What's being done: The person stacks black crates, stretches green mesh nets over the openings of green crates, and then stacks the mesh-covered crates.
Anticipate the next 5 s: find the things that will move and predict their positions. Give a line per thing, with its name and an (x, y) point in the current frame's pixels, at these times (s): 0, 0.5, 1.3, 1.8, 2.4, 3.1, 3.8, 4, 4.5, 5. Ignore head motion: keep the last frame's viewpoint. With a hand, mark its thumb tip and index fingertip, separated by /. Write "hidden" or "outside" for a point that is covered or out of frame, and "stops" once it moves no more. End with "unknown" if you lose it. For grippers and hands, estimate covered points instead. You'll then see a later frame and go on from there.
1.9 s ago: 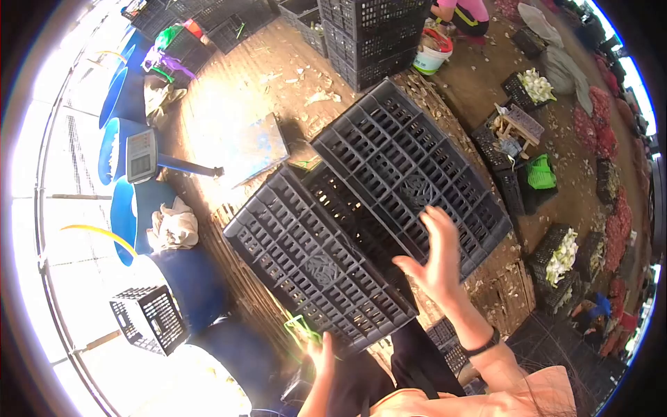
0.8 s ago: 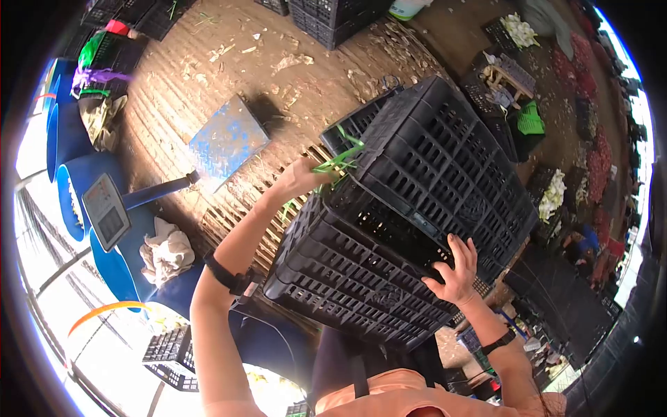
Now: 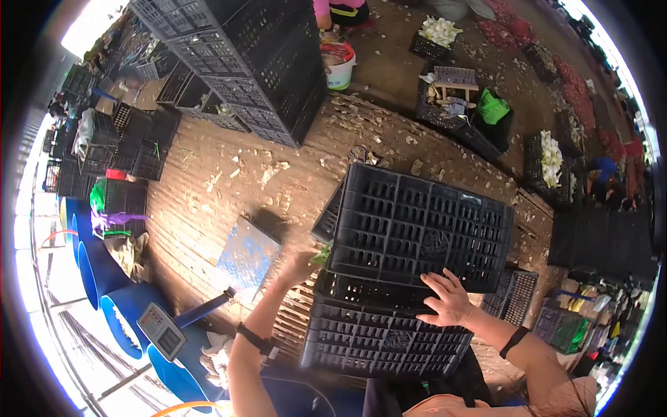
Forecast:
bunch of green plant stems: (322, 255) (158, 281) outside (465, 406) (439, 411) hidden hidden (303, 401) (295, 338) (294, 329)
dark gray perforated crate: hidden hidden (431, 407) (431, 407) (431, 407) (417, 409) (343, 411) (321, 392) (320, 343) (320, 343)
bundle of green mesh nets: hidden hidden hidden (427, 400) (427, 400) (406, 397) (345, 393) (321, 376) (336, 328) (336, 329)
black slotted plastic crate: (422, 227) (415, 232) (403, 225) stops
left hand: (322, 267)/(321, 261) (163, 275)/(167, 273) outside (467, 410)/(467, 409) (443, 411)/outside (422, 403)/(422, 408) outside (349, 398)/(338, 400) (368, 355)/(358, 352) (300, 323)/(291, 334)
right hand: (420, 318)/(433, 304) (419, 315)/(432, 302) (415, 324)/(424, 314) (413, 312)/(417, 287) (410, 258)/(407, 232) (429, 258)/(422, 240) (416, 309)/(422, 297) (416, 311)/(421, 299) (425, 302)/(424, 280) (439, 291)/(438, 272)

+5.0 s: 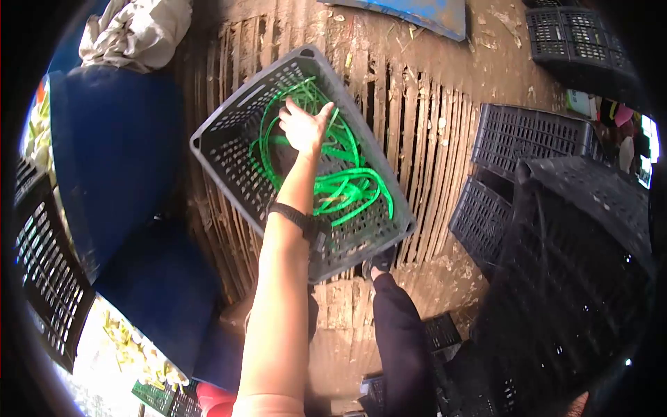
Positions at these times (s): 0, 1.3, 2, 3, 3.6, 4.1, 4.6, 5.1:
dark gray perforated crate: (302, 167) (302, 167) (302, 167) (257, 175) (221, 241) (230, 262) stops
bundle of green mesh nets: (333, 179) (333, 179) (333, 179) (255, 182) (235, 248) (241, 261) stops
right hand: (611, 337)/(622, 323) (614, 330)/(617, 321) (614, 329)/(615, 321) (618, 337)/(630, 318) (616, 336)/(613, 331) (617, 340)/(615, 341) (615, 329)/(618, 317) (616, 328)/(624, 313)

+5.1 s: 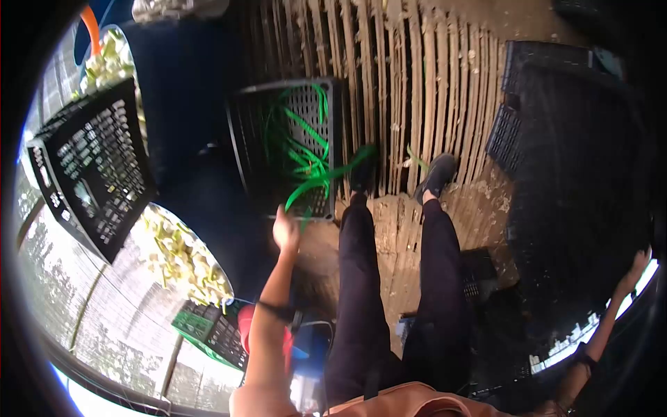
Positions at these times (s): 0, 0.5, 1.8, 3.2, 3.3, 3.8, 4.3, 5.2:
black slotted plastic crate: hidden hidden hidden (644, 235) (629, 218) hidden hidden hidden
black slotted plastic crate: (584, 188) (584, 188) (568, 199) (419, 322) (408, 330) (429, 333) (326, 320) (361, 200)
green mesh net: (325, 177) (608, 276) (591, 253) outside outside outside outside (339, 393)
left hand: (290, 211)/(287, 207) (566, 357)/(579, 313) (593, 247)/(587, 234) (435, 390)/(431, 384) (421, 399)/(415, 395) outside/(451, 406) (346, 410)/(335, 391) (331, 378)/(313, 366)
right hand: (639, 261)/(646, 247) (639, 261)/(642, 262) unknown

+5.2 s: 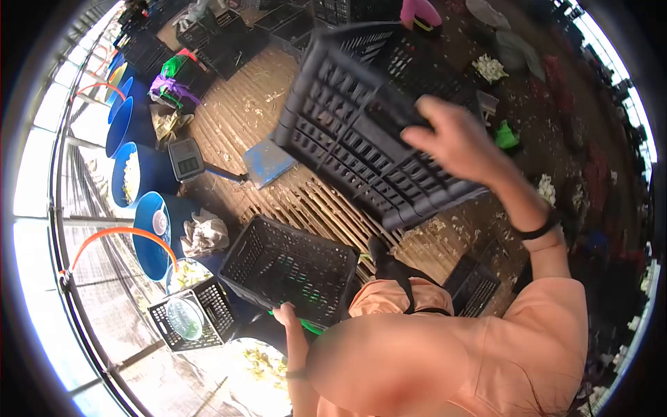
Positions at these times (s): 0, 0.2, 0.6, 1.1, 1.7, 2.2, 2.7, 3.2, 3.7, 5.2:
black slotted plastic crate: (290, 271) (285, 273) (260, 261) (260, 190) (427, 97) stops
black slotted plastic crate: (380, 125) (412, 128) (430, 139) (430, 139) (430, 139) hidden hidden hidden hidden hidden
green mesh net: (311, 327) (311, 332) (307, 318) (300, 292) (285, 221) (364, 178) (305, 270) (313, 325) (313, 294) (291, 316)
left hand: (290, 305)/(285, 303) (281, 308)/(278, 308) (247, 316)/(243, 312) (197, 297)/(197, 278) (266, 265)/(261, 247) (348, 273)/(349, 258) (294, 347)/(297, 344) (303, 326)/(289, 309) (301, 314)/(311, 312) (214, 307)/(219, 321)
right hand: (409, 133)/(424, 126) (376, 177)/(384, 173) (331, 233)/(343, 199) (380, 198)/(383, 175) (492, 94)/(497, 87) (355, 243)/(337, 232) (309, 201)/(296, 209) (306, 330)/(302, 322) (305, 281)/(305, 278) (335, 289)/(318, 302)

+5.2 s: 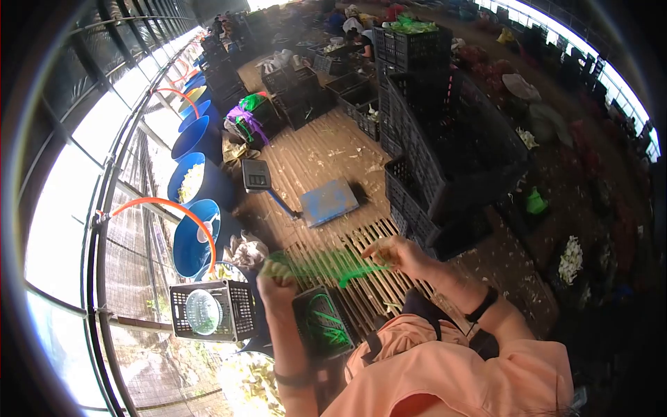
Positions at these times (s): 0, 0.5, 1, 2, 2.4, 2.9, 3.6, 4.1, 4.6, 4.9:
green mesh net: (339, 268) (373, 92) (415, 90) (457, 90) (456, 90) (436, 90) (448, 94) (466, 115) (463, 138) (458, 144)
left hand: (267, 257)/(267, 269) (180, 78)/(186, 63) unknown
right hand: (385, 235)/(368, 248) (462, 1)/(455, 5) unknown

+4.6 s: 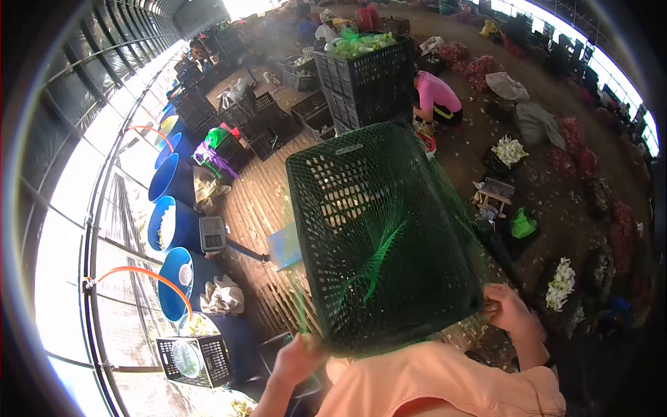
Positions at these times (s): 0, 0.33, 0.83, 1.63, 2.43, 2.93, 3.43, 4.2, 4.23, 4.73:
black slotted plastic crate: (381, 238) (381, 238) (381, 239) (380, 241) (316, 324) (295, 349) (328, 330) (338, 330) stops
green mesh net: (384, 245) (383, 245) (383, 256) (382, 255) (316, 338) (295, 362) (329, 336) stops
green mesh net: hidden hidden hidden hidden hidden hidden (300, 361) (271, 356) (265, 358) (281, 382)
left hand: (298, 342)/(305, 347) (323, 343)/(329, 340) (321, 319)/(334, 313) (327, 309)/(334, 303) unknown
right hand: (495, 284)/(483, 290) (485, 288)/(476, 295) (466, 267)/(457, 270) (475, 229)/(467, 227) unknown

